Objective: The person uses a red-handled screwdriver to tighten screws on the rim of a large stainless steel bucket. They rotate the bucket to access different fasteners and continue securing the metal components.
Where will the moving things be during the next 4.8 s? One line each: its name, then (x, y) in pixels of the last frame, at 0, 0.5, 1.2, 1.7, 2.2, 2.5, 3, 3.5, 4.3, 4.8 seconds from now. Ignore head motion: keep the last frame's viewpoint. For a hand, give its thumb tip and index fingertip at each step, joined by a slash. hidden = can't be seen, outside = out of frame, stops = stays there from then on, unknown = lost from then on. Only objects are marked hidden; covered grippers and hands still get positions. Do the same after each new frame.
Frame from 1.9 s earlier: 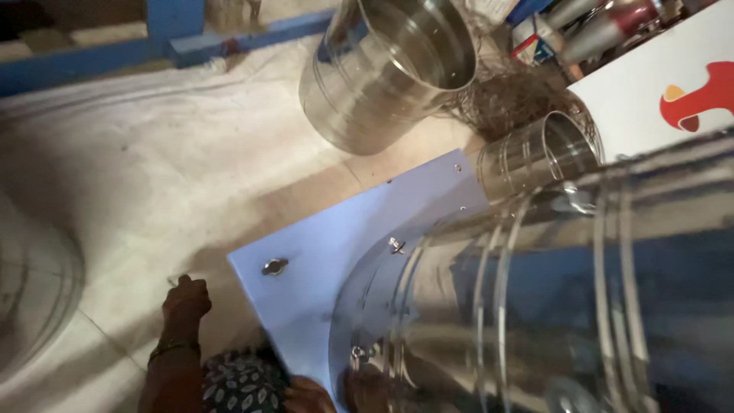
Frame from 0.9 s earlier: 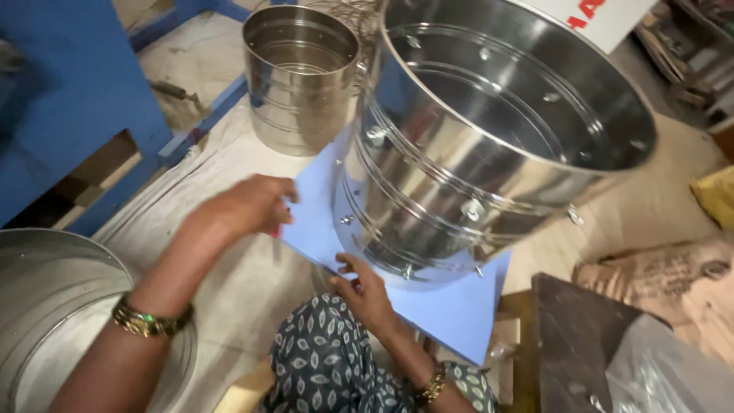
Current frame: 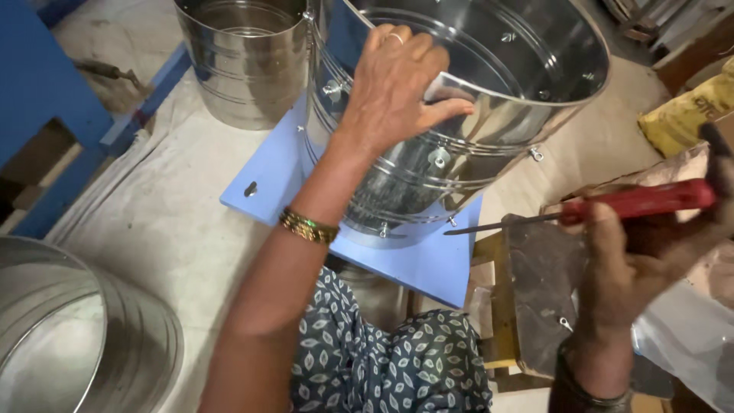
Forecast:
red-handled screwdriver: (579, 211) (540, 105) (466, 87) (559, 167) (552, 135) (551, 130) (510, 110) (499, 182) (441, 229) (487, 185)
large steel bucket with eye bolts: (442, 103) (442, 108) (435, 112) (434, 115) (436, 109) (439, 107) (442, 103) (434, 94) (402, 111) (403, 117)
left hand: (473, 107)/(436, 68) (469, 101)/(425, 74) (459, 74)/(428, 71) (460, 76)/(429, 78) (458, 73)/(430, 78) (457, 73)/(427, 79) (456, 71)/(426, 75) (400, 92)/(381, 30) (480, 142)/(443, 96) (477, 142)/(441, 95)
right hand: (595, 202)/(674, 179) (552, 118)/(642, 59) (465, 82)/(509, 10) (593, 140)/(634, 121) (591, 124)/(650, 101) (584, 113)/(643, 84) (529, 90)/(564, 55) (528, 188)/(531, 183) (393, 254)/(419, 237) (432, 200)/(472, 178)

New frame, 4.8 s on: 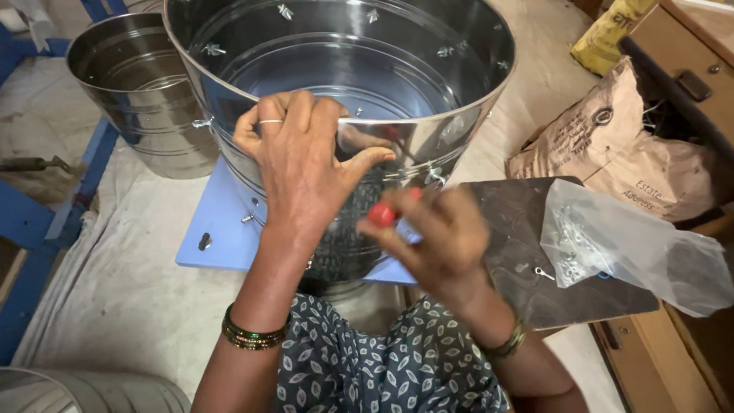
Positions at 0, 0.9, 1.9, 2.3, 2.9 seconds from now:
red-handled screwdriver: (411, 197) (426, 229) (419, 143) (502, 138) (414, 237)
right hand: (364, 227)/(392, 197) (406, 254)/(427, 232) (405, 159)/(422, 135) (528, 102)/(544, 95) (381, 273)/(415, 242)

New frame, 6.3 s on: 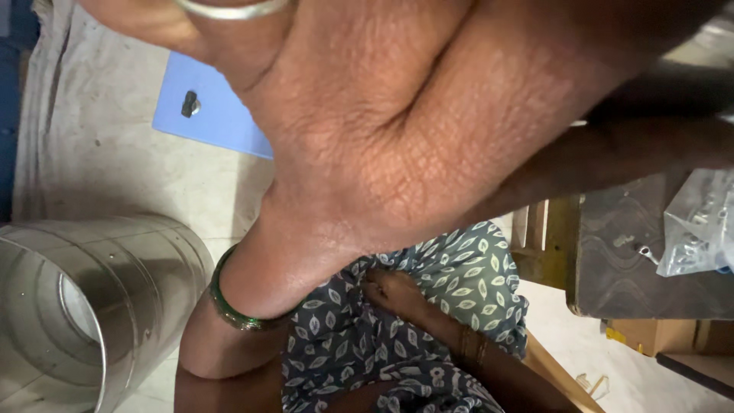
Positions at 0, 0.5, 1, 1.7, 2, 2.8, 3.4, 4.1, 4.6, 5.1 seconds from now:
large steel bucket with eye bolts: hidden (533, 41) (472, 23) hidden hidden outside outside outside outside outside
right hand: (365, 288)/(367, 284) (371, 287)/(368, 283) (374, 284)/(369, 280) (374, 284)/(388, 292) (374, 283)/(383, 284) (372, 213)/(371, 206) (370, 212)/(368, 205) (375, 219)/(371, 211) (399, 247)/(388, 233) (561, 239)/(590, 191)

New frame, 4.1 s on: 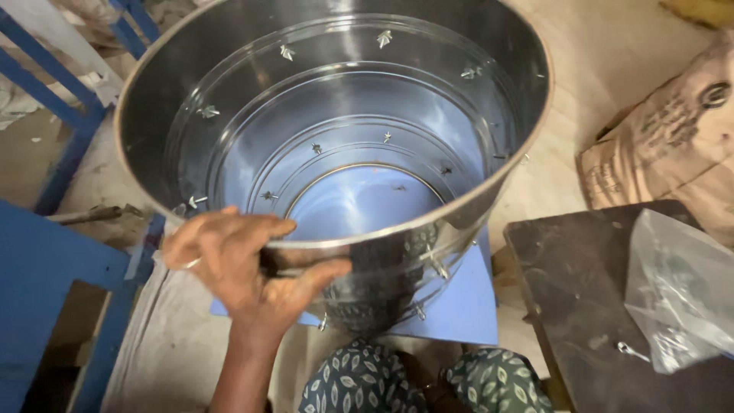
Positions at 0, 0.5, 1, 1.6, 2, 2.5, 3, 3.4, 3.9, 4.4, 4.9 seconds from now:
red-handled screwdriver: hidden hidden (451, 403) (414, 375) (454, 363) (656, 269) (611, 234) (585, 204) (495, 270) (433, 347) (350, 370)
large steel bucket with eye bolts: (342, 166) (325, 207) (329, 215) (329, 215) (329, 215) (329, 215) (331, 218) (331, 219) (323, 216) (326, 214) (320, 215)
left hand: (352, 267)/(284, 229) (365, 249)/(296, 217) (429, 382)/(403, 319) outside/(437, 387) outside/(439, 384) (275, 279)/(211, 227) (305, 260)/(244, 241) (305, 266)/(249, 242) (302, 264)/(248, 239) (300, 255)/(247, 230) (298, 258)/(244, 234)
right hand: (405, 361)/(400, 354) (413, 390)/(402, 376) (485, 362)/(486, 317) outside/(434, 365) (475, 412)/(464, 362) (674, 287)/(687, 268) (647, 243)/(639, 226) (613, 206)/(610, 188) (504, 287)/(504, 281) (398, 397)/(413, 351) (342, 394)/(333, 361)

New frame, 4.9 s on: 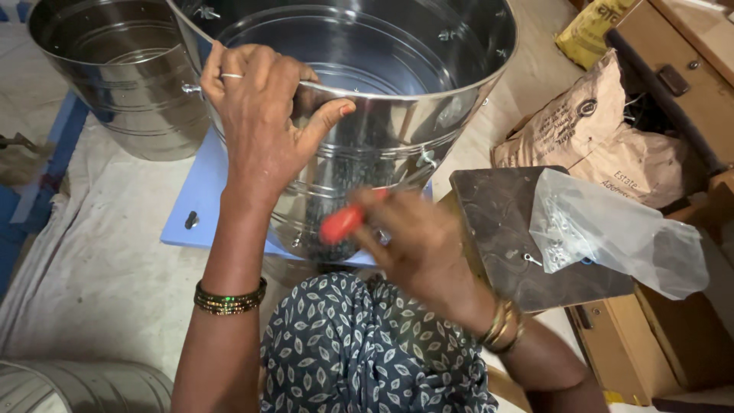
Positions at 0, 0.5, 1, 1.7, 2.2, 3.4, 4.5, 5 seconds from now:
red-handled screwdriver: (373, 201) (500, 151) (413, 239) (485, 122) (523, 115) (377, 242) (476, 111) (476, 191)
left hand: (351, 110)/(307, 91) (350, 116)/(308, 92) (352, 111)/(307, 90) (357, 116)/(312, 93) (355, 116)/(310, 93) (356, 115)/(311, 92) (358, 123)/(314, 100) (358, 124)/(314, 100)
right hand: (361, 222)/(363, 191) (524, 131)/(535, 131) (387, 274)/(412, 246) (514, 58)/(531, 42) (594, 55)/(584, 65) (350, 275)/(344, 270) (460, 97)/(502, 72) (509, 174)/(499, 188)

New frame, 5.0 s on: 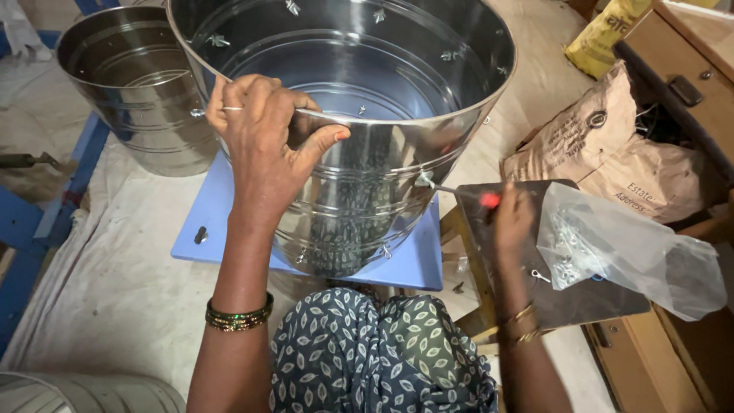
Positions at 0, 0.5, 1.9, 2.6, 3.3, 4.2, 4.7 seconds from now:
red-handled screwdriver: (479, 197) (434, 218) (501, 116) (435, 230) (385, 255) (481, 117) (515, 126)
right hand: (513, 181)/(503, 195) (432, 230)/(434, 224) (510, 67)/(543, 48) (437, 242)/(426, 237) (345, 314)/(352, 289) (486, 79)/(520, 51) (550, 90)/(569, 74)

